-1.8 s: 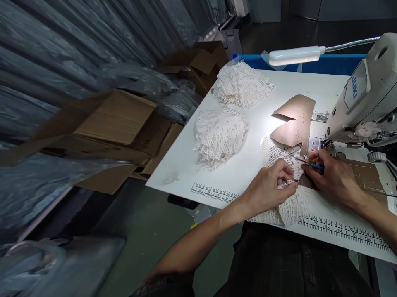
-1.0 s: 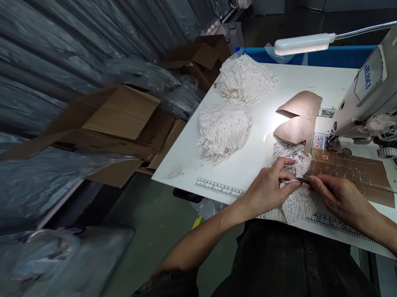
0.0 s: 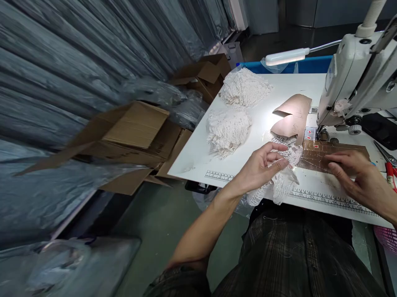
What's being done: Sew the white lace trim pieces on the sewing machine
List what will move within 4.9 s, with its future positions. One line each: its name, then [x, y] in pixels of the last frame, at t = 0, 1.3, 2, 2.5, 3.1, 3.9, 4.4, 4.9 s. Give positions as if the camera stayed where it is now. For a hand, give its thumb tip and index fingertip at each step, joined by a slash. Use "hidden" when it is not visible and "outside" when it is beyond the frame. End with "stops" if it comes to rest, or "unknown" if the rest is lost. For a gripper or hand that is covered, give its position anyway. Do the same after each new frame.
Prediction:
white lace trim piece: [283, 175] [290, 181] [292, 179] [293, 179] [295, 180] [295, 180] [290, 188] [288, 162]
left hand: [290, 160]/[287, 150] [300, 171]/[303, 154] [304, 168]/[306, 155] [301, 166]/[303, 156] [305, 170]/[308, 163] [306, 170]/[304, 174] [303, 179]/[298, 183] [330, 192]/[318, 184]
right hand: [332, 164]/[325, 160] [308, 169]/[300, 169] [312, 168]/[314, 174] [321, 162]/[320, 165] [311, 170]/[312, 175] [313, 177]/[319, 181] [310, 176]/[318, 183] [325, 166]/[330, 170]

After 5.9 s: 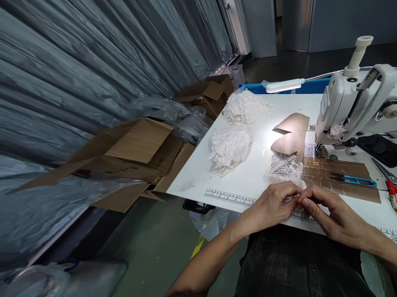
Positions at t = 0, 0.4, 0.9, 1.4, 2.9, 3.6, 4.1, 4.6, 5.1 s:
white lace trim piece: [289, 176] [290, 173] [290, 175] [289, 172] [289, 170] [290, 170] [290, 173] [306, 200] [305, 192]
left hand: [304, 197]/[305, 201] [290, 186]/[292, 188] [291, 185]/[294, 186] [283, 179]/[287, 183] [289, 183]/[289, 185] [312, 196]/[308, 197] [294, 181]/[292, 182] [318, 192]/[324, 179] [315, 184]/[302, 174]
right hand: [302, 203]/[299, 211] [321, 185]/[320, 184] [300, 194]/[299, 201] [313, 189]/[305, 195] [298, 194]/[295, 201] [309, 184]/[311, 194] [318, 192]/[316, 203] [309, 199]/[312, 205] [308, 190]/[315, 197]

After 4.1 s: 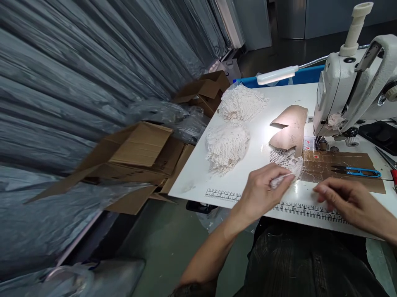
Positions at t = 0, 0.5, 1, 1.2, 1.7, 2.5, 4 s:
white lace trim piece: [288, 169] [307, 196] [305, 188] [304, 189] [301, 187] [294, 187] [277, 179]
left hand: [292, 177]/[291, 178] [319, 187]/[324, 174] [315, 179]/[301, 169] [313, 183]/[303, 168] [309, 186]/[305, 170] [303, 187]/[300, 174] [287, 177]/[284, 174]
right hand: [318, 188]/[317, 198] [309, 195]/[313, 200] [308, 186]/[316, 193] [310, 186]/[316, 196] [327, 170]/[321, 172] [336, 175]/[336, 185] [310, 192]/[306, 179]

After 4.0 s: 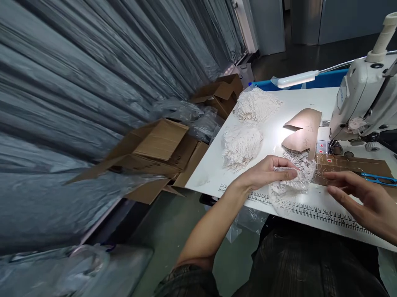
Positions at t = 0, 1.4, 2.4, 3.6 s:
blue thread snips: [375, 178] [372, 171] [317, 168] [378, 161]
white lace trim piece: [293, 178] [308, 172] [298, 170] [300, 188]
beige fabric cup pieces: [303, 131] [315, 135] [309, 139] [301, 131]
left hand: [304, 177]/[300, 175] [315, 176]/[306, 171] [315, 192]/[310, 180] [330, 146]/[320, 148]
right hand: [327, 193]/[322, 181] [368, 177]/[357, 167] [316, 169]/[332, 181] [370, 182]/[363, 191]

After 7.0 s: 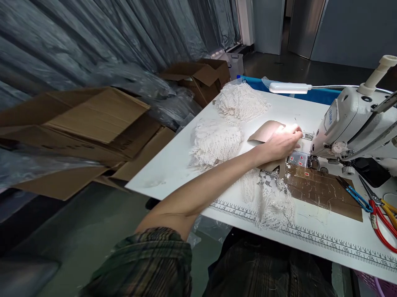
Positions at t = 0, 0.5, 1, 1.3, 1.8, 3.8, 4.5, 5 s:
beige fabric cup pieces: [271, 139] [268, 139] [267, 138] [266, 138] [267, 140] [294, 140] [295, 139] [297, 132]
left hand: [296, 144]/[298, 144] [298, 155]/[300, 157] [300, 142]/[301, 141] [302, 147]/[304, 149] [310, 174]/[308, 175] [306, 165]/[309, 161] [303, 169]/[302, 171] [300, 160]/[307, 159]

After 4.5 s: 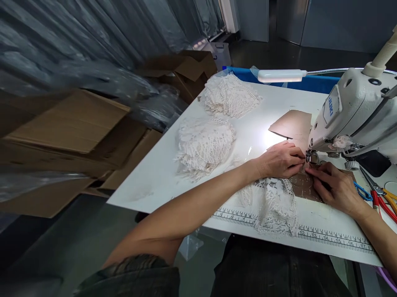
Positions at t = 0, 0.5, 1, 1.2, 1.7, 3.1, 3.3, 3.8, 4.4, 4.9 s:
white lace trim piece: [277, 205] [277, 205] [277, 205] [282, 202] [286, 174] [277, 168] stops
beige fabric cup pieces: [292, 134] [294, 127] [300, 126] [305, 134] stops
left hand: [302, 165]/[301, 167] [299, 156]/[306, 154] [305, 163]/[299, 161] [298, 193]/[299, 177] [301, 164]/[299, 153] [308, 184]/[308, 181] [310, 188]/[316, 180] [313, 189]/[312, 188] [312, 186]/[313, 188] [309, 192]/[321, 184]
right hand: [314, 179]/[304, 171] [323, 178]/[314, 169] [328, 178]/[318, 170] [325, 197]/[313, 186] [342, 287]/[342, 296] [357, 216]/[360, 232] [356, 213]/[358, 228] [318, 206]/[314, 197] [317, 198]/[316, 199] [316, 197]/[316, 203]

